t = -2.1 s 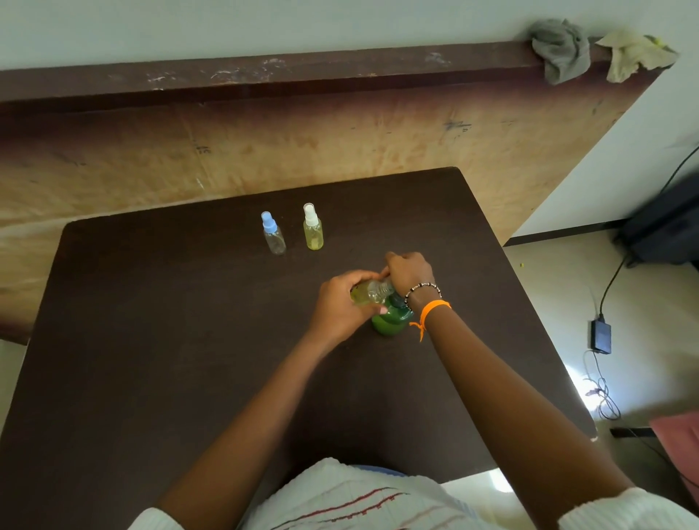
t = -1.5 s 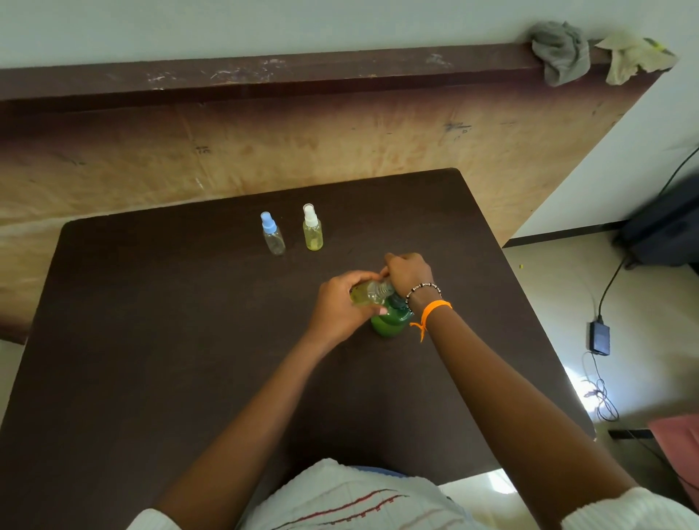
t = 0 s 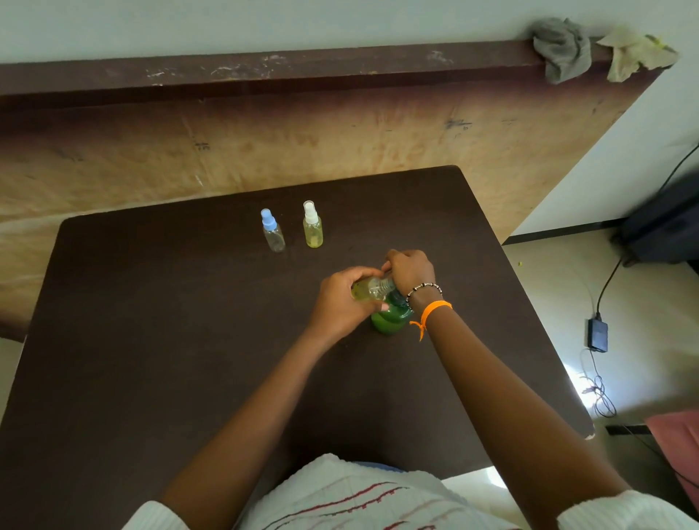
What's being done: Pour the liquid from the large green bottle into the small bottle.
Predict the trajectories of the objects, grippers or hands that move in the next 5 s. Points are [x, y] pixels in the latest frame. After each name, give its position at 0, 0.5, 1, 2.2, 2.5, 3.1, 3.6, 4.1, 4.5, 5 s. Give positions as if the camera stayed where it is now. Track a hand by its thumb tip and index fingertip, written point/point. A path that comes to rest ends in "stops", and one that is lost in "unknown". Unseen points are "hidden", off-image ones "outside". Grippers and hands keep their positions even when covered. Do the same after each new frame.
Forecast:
right hand: [390, 257]/[380, 271] [385, 258]/[376, 273] [381, 260]/[377, 273] [376, 261]/[378, 276] [385, 257]/[378, 273] [389, 256]/[380, 270] [388, 257]/[378, 271] [393, 259]/[384, 273] [383, 258]/[374, 273] [380, 259]/[374, 275]

